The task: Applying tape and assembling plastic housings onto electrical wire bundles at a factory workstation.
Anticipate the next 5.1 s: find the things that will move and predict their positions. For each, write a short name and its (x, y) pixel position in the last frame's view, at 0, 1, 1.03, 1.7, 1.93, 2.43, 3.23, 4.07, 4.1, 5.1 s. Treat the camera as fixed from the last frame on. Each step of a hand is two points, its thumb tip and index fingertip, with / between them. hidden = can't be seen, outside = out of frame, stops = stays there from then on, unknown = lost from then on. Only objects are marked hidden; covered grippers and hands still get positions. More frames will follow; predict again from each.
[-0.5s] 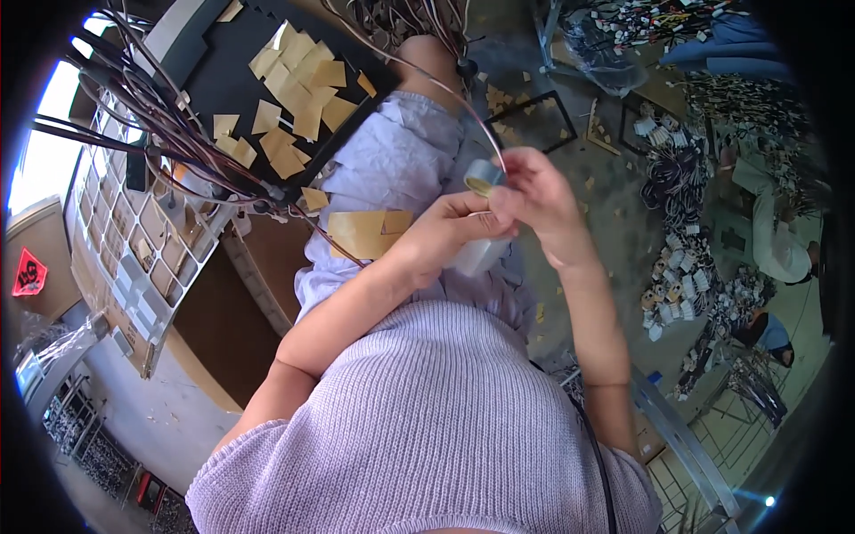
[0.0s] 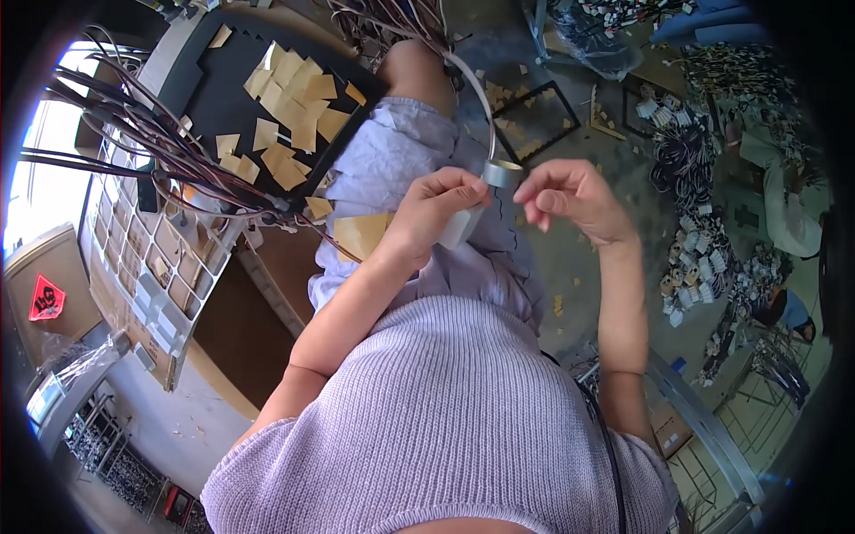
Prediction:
small tape roll: (502, 174) (437, 166) (430, 163) hidden hidden hidden hidden hidden hidden hidden
white plastic housing: (460, 228) (434, 217) (429, 214) (393, 225) (338, 273) (256, 350) (198, 412) hidden hidden hidden
pale pink and white wire: (477, 88) (453, 90) (445, 86) (462, 87) (435, 77) (361, 58) hidden hidden hidden hidden
thin white wire: hidden hidden hidden hidden hidden hidden hidden (259, 67) (249, 70) (590, 132)
left hand: (481, 188)/(490, 192) (450, 172)/(453, 177) (446, 171)/(451, 175) (413, 194)/(405, 198) (403, 246)/(397, 241) (261, 424)/(280, 427) (179, 410)/(185, 404) (245, 291)/(250, 279) (245, 288)/(251, 277) (564, 206)/(575, 203)
right hand: (529, 196)/(524, 196) (448, 146)/(453, 138) (442, 143)/(448, 133) (419, 204)/(425, 187) (418, 246)/(420, 236) (633, 255)/(611, 288) (388, 75)/(401, 96) (296, 70)/(288, 66) (303, 68)/(295, 63) (631, 9)/(638, 27)

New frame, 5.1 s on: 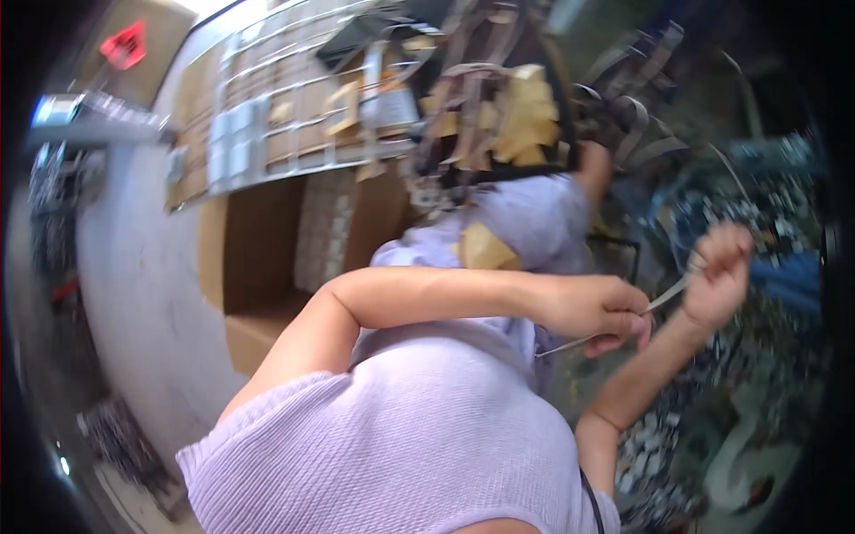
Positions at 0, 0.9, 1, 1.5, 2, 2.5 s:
clear tray of white housings: (238, 144) (269, 136) (271, 136) (251, 135) stops
left hand: (632, 325)/(633, 329) (301, 145)/(273, 155) (307, 143)/(279, 152) (263, 148)/(251, 165) (289, 146)/(266, 150) (284, 160)/(255, 158)
right hand: (739, 238)/(735, 251) (335, 211)/(343, 199) (338, 190)/(345, 179) (355, 178)/(348, 159) (309, 158)/(310, 145) (319, 155)/(309, 144)

